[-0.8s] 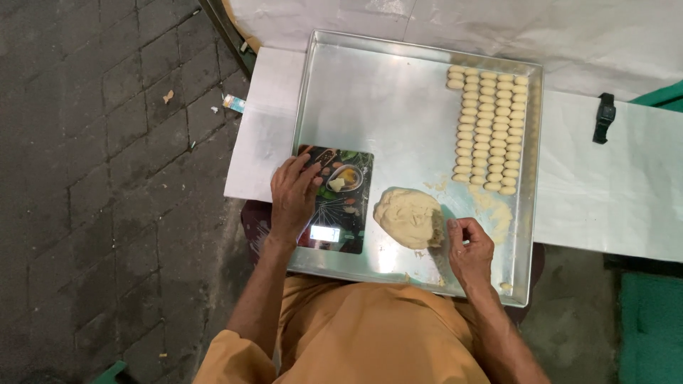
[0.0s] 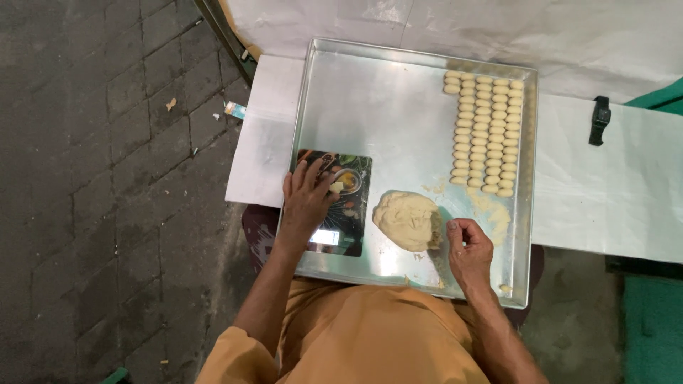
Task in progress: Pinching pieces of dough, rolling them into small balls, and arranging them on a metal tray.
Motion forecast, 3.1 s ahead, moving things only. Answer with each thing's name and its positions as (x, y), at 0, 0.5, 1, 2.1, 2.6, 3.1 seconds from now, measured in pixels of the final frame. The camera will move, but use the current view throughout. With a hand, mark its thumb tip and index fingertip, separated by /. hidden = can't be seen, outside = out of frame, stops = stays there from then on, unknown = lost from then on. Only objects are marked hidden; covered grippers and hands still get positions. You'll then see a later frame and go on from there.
left hand: (339, 193)/(331, 179) (395, 242)/(387, 231) (380, 239)/(381, 233) (324, 233)/(371, 173) (395, 222)/(400, 195) (362, 292)/(401, 220)
right hand: (454, 222)/(448, 230) (395, 225)/(389, 221) (398, 228)/(408, 178) (351, 262)/(372, 185) (384, 278)/(404, 184) (362, 225)/(399, 176)

